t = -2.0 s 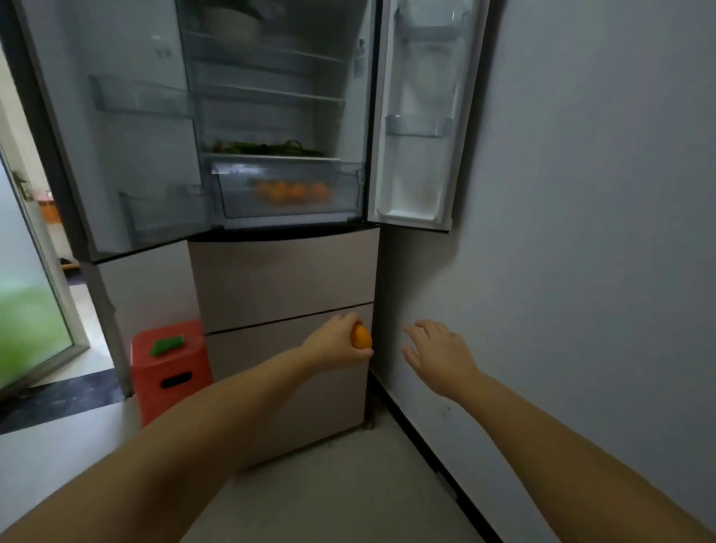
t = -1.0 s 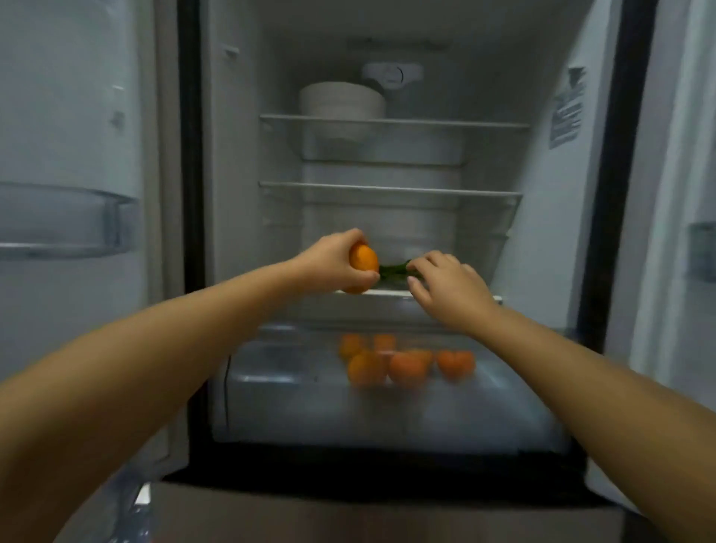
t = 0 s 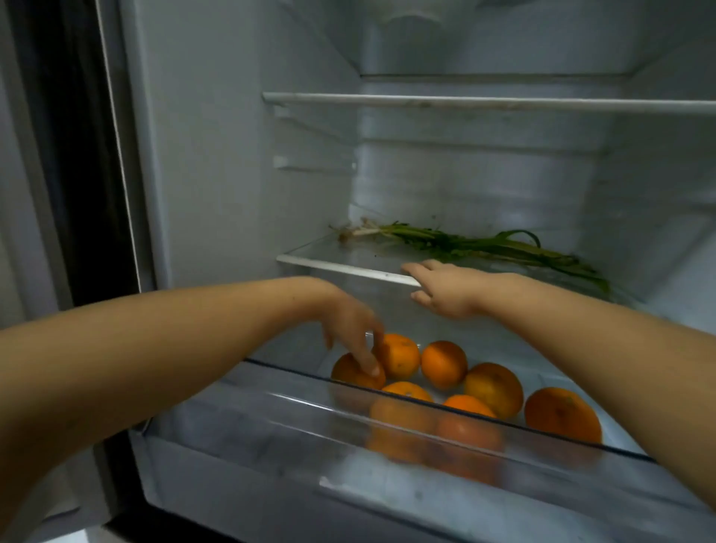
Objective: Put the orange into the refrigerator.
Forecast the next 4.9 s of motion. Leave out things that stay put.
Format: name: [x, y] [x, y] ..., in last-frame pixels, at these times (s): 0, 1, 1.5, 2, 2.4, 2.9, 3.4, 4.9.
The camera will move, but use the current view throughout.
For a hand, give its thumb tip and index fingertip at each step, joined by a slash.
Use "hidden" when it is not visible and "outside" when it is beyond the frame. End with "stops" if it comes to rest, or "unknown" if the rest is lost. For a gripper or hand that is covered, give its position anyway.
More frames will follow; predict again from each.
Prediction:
orange: [357, 378] [379, 329] [379, 329] [379, 329] hidden hidden hidden hidden
clear plastic crisper drawer: [414, 470] [450, 500] [458, 399] [455, 356] [456, 355] [428, 448] [428, 448] hidden
left hand: [376, 374]/[378, 349] [344, 328]/[326, 356] [371, 275]/[370, 294] [389, 263]/[391, 266] [394, 291]/[386, 265] outside/[286, 541] unknown
right hand: [409, 291]/[401, 263] [580, 386]/[560, 383] [532, 306]/[526, 282] [513, 288]/[504, 280] [499, 311]/[508, 279] outside unknown

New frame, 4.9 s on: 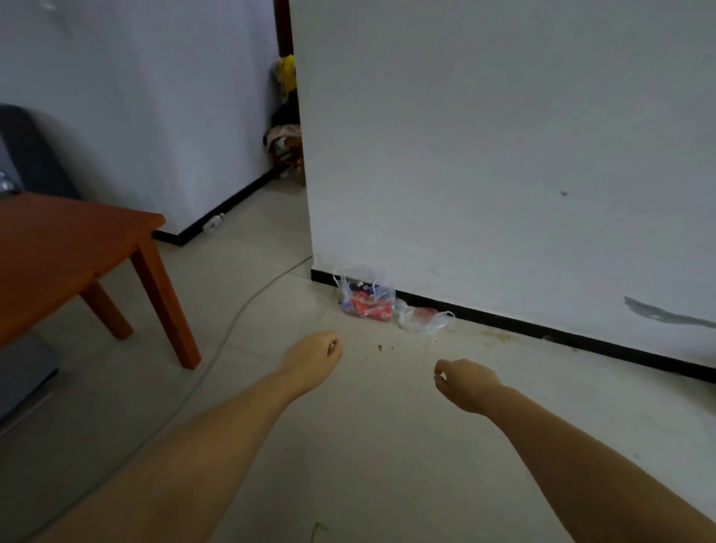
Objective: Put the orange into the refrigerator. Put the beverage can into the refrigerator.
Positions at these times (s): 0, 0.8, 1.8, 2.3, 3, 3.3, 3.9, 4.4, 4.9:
blue Pepsi can: [348, 307] [348, 307] [348, 307] [348, 307] [348, 307] [350, 309] [349, 311] [350, 310] [355, 292]
left hand: [336, 344]/[325, 355] [306, 217]/[302, 224] [358, 286]/[358, 288] [346, 312]/[352, 314] [351, 298]/[352, 301] [354, 303]/[358, 300] [345, 309]/[355, 302] [348, 310]/[356, 304] [357, 293]/[358, 283]
right hand: [435, 370]/[439, 370] [356, 234]/[359, 240] [367, 288]/[366, 286] [383, 312]/[385, 306] [380, 297]/[379, 299] [371, 291]/[373, 297] [374, 292]/[379, 287] [370, 292]/[376, 290] [360, 292]/[368, 285]

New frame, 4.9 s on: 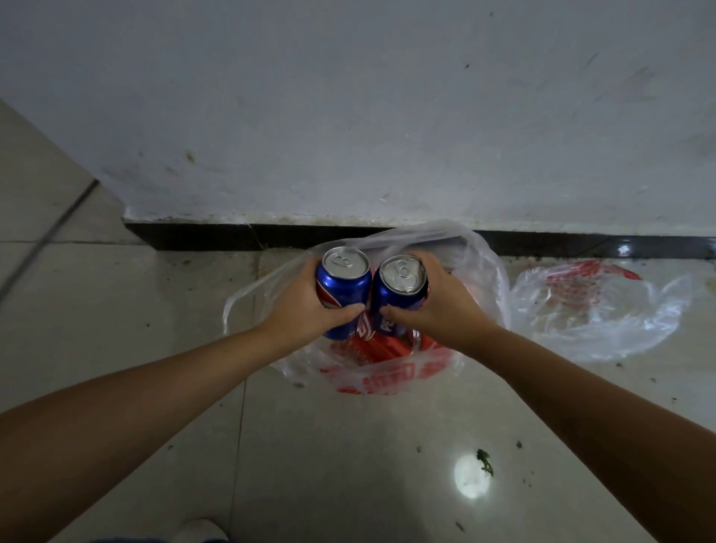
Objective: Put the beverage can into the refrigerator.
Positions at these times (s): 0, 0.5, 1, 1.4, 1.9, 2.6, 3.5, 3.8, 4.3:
blue Pepsi can: [342, 291] [317, 321] hidden hidden hidden hidden hidden hidden hidden
blue Pepsi can: [399, 293] [442, 321] hidden hidden hidden hidden hidden hidden hidden
left hand: [362, 311]/[343, 255] [351, 367]/[312, 293] unknown
right hand: [379, 312]/[394, 262] [412, 350]/[436, 274] unknown

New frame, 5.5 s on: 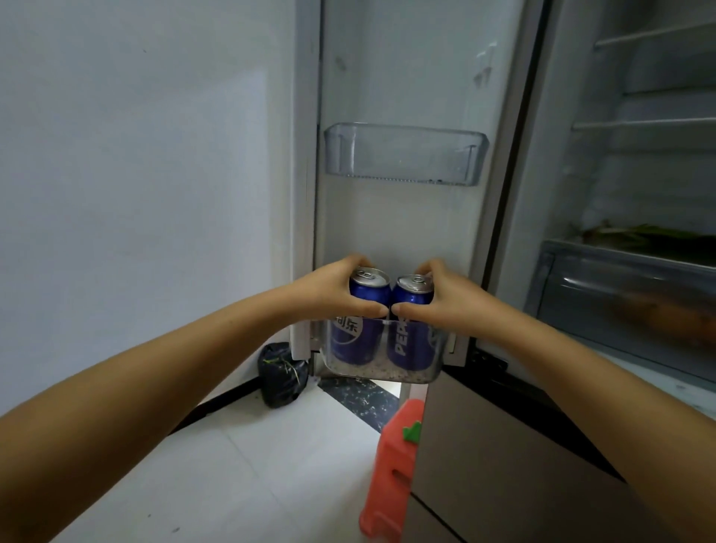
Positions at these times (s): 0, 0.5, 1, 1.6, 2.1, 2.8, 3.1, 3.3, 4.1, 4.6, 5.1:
left hand: [388, 308]/[378, 269] [371, 286]/[361, 251] outside/[146, 538] unknown
right hand: [392, 308]/[412, 276] [423, 294]/[424, 278] outside/[186, 529] unknown

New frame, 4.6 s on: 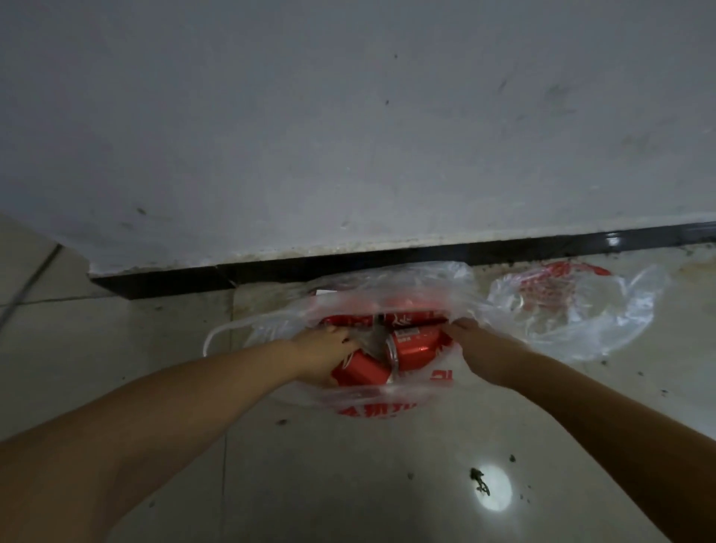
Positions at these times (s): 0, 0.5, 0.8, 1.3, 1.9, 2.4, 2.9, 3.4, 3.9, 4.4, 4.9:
red Coca-Cola can: [360, 371] [346, 356] [336, 340] [337, 342] [347, 324] [332, 330] hidden hidden hidden hidden hidden
red Coca-Cola can: [418, 346] [409, 351] [412, 350] [403, 365] [392, 346] [393, 345] hidden hidden hidden hidden hidden
clear plastic shopping bag with red print: [375, 339] [360, 342] stops
left hand: [342, 383]/[364, 342] [340, 371]/[347, 321] [339, 358]/[338, 303] [339, 361]/[348, 302] [359, 349]/[344, 305] [358, 357]/[344, 315] unknown
right hand: [452, 338]/[434, 329] [412, 353]/[396, 331] [414, 338]/[409, 316] [414, 374]/[395, 329] [370, 375]/[387, 312] [363, 371]/[385, 317] unknown

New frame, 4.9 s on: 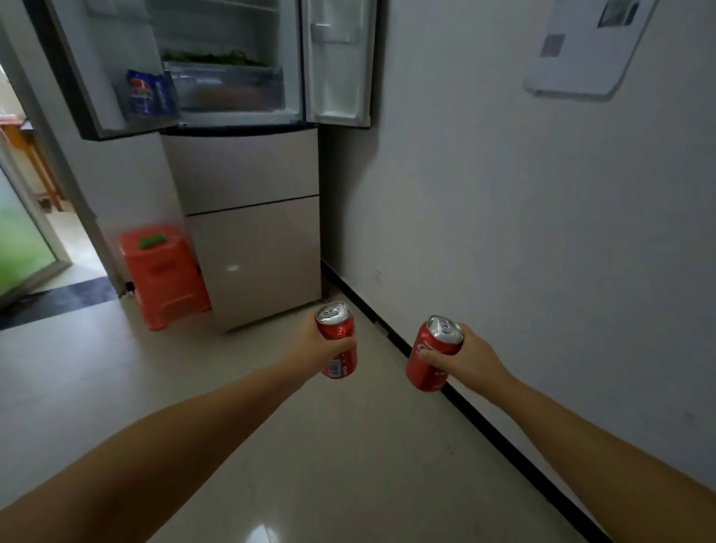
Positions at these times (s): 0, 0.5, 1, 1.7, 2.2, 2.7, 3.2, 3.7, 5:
red Coca-Cola can: [337, 340] [320, 232] [246, 144] outside outside outside outside outside hidden
red Coca-Cola can: [434, 353] [380, 231] [285, 146] outside outside outside outside outside hidden
left hand: [354, 343]/[335, 312] [331, 226]/[313, 216] [256, 140]/[238, 129] outside outside outside [131, 7]/outside [122, 136]/[107, 134] outside
right hand: [421, 354]/[435, 327] [372, 226]/[376, 213] [280, 135]/[281, 125] outside outside outside [150, 16]/[148, 12] [133, 138]/[111, 132] outside

